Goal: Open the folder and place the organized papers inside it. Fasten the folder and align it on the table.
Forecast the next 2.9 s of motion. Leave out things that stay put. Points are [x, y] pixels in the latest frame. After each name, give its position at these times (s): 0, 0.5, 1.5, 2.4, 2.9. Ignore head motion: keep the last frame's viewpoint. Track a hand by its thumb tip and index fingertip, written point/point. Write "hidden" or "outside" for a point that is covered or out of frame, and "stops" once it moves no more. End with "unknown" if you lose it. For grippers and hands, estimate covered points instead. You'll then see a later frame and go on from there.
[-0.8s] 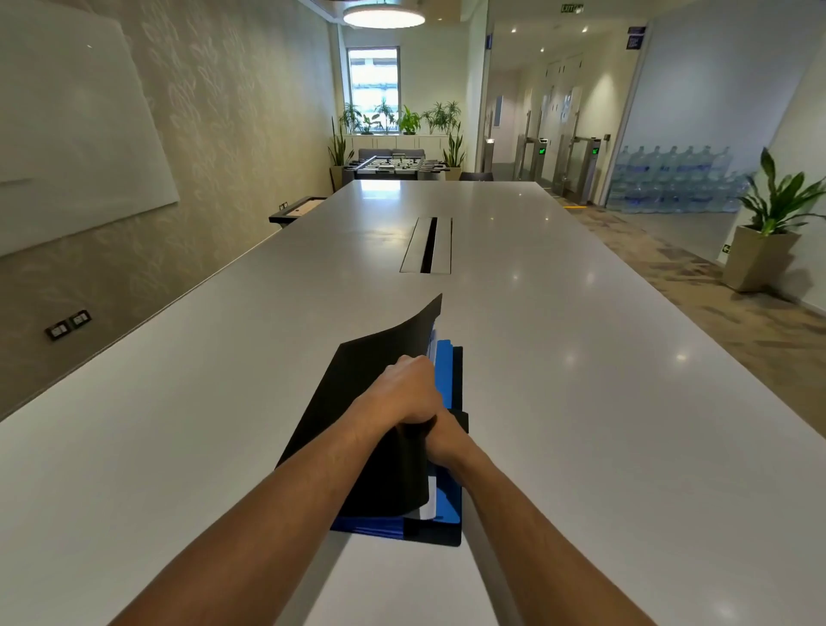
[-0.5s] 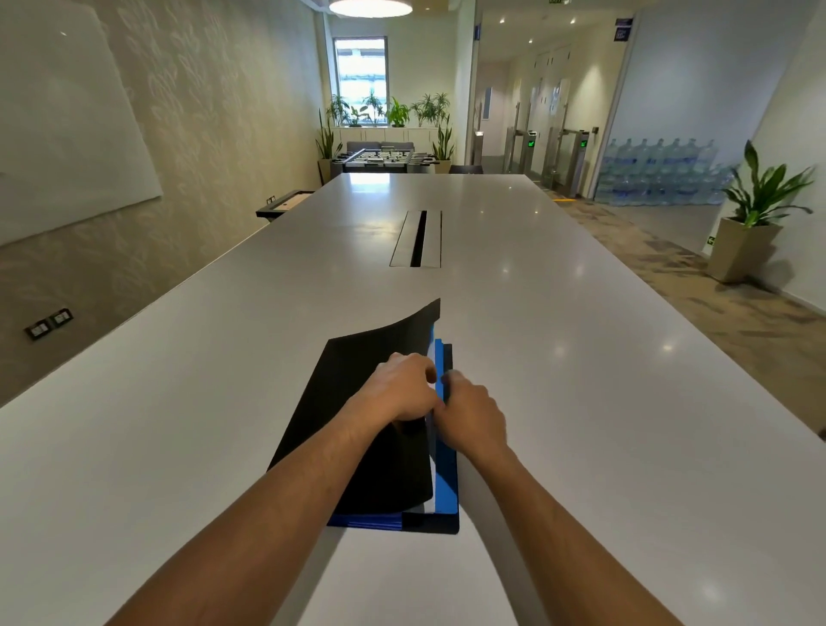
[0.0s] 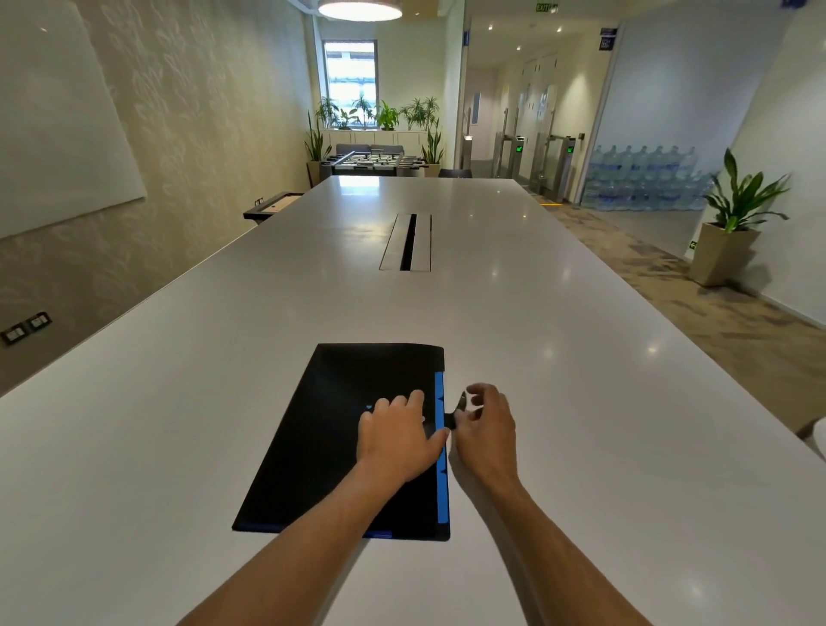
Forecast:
black folder with blue dividers: [363, 432] [362, 432] [361, 432] [398, 357] [396, 316]
left hand: [447, 423]/[419, 387] [420, 422]/[427, 410] [339, 421]/[315, 397] [343, 366]/[336, 351] [353, 326]/[348, 320]
right hand: [459, 409]/[467, 390] [427, 425]/[420, 414] [427, 444]/[454, 427] [449, 377]/[464, 358] [431, 329]/[445, 319]

